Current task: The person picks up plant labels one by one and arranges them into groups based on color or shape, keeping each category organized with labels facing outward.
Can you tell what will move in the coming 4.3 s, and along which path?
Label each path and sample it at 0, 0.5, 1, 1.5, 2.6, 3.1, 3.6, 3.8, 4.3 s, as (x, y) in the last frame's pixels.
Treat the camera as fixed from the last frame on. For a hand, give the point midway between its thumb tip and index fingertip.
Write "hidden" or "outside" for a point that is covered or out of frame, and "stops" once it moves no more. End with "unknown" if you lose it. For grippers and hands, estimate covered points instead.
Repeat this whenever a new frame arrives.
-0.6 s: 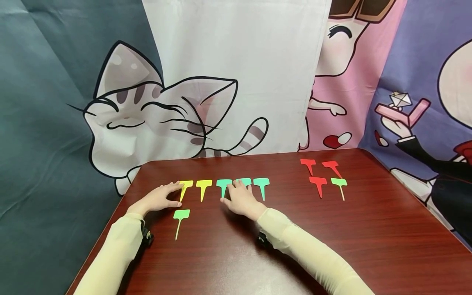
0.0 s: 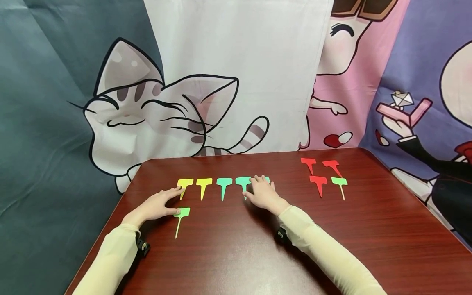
left hand: (180, 202) (181, 210) (183, 216) (184, 219) (182, 220) unknown
right hand: (246, 186) (266, 184) (283, 181) (296, 183) (338, 188) (344, 192) stops

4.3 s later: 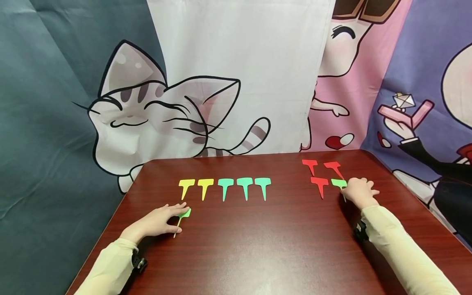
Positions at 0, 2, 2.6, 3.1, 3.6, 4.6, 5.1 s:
light green plant label with thin stem: (341, 185) (341, 184) (339, 184) (334, 182) (319, 183) (288, 185) (273, 187)
right hand: (348, 192) (343, 196) (342, 194) (339, 195) (325, 195) (295, 197) (281, 200)

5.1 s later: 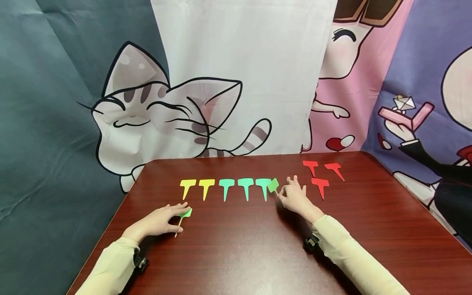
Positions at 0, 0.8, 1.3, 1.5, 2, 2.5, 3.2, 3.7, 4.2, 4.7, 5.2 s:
light green plant label with thin stem: (274, 188) (250, 192) (234, 196) (229, 198) (217, 203) (213, 205) (208, 209) (204, 210) stops
right hand: (281, 200) (256, 204) (239, 208) (235, 211) (223, 215) (218, 218) (209, 219) (205, 219) (201, 220) (203, 218) (212, 201)

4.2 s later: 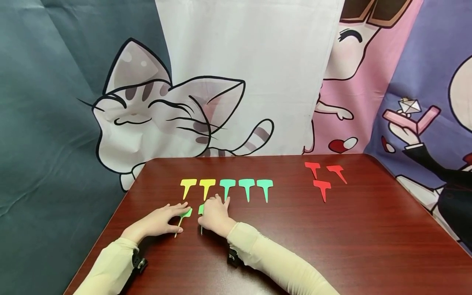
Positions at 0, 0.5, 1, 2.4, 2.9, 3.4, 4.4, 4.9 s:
right hand: (202, 220) (203, 219) (212, 202) (260, 189) (275, 188) unknown

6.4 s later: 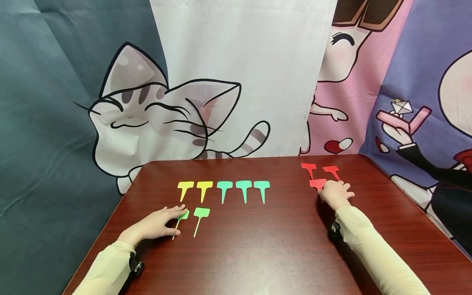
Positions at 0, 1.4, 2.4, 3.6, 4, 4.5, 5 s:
red T-shaped plant label: (318, 185) (315, 183) (310, 182) (288, 186) (280, 191) (268, 198) (256, 203)
right hand: (325, 192) (318, 193) (312, 193) (293, 198) (285, 204) (275, 210) (263, 215)

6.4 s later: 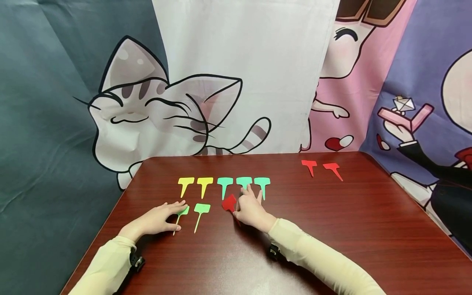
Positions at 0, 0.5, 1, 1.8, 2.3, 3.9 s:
red T-shaped plant label: (230, 205) (230, 207) (226, 210) (222, 212) stops
right hand: (235, 218) (235, 218) (232, 219) (227, 219) (227, 211) (268, 186)

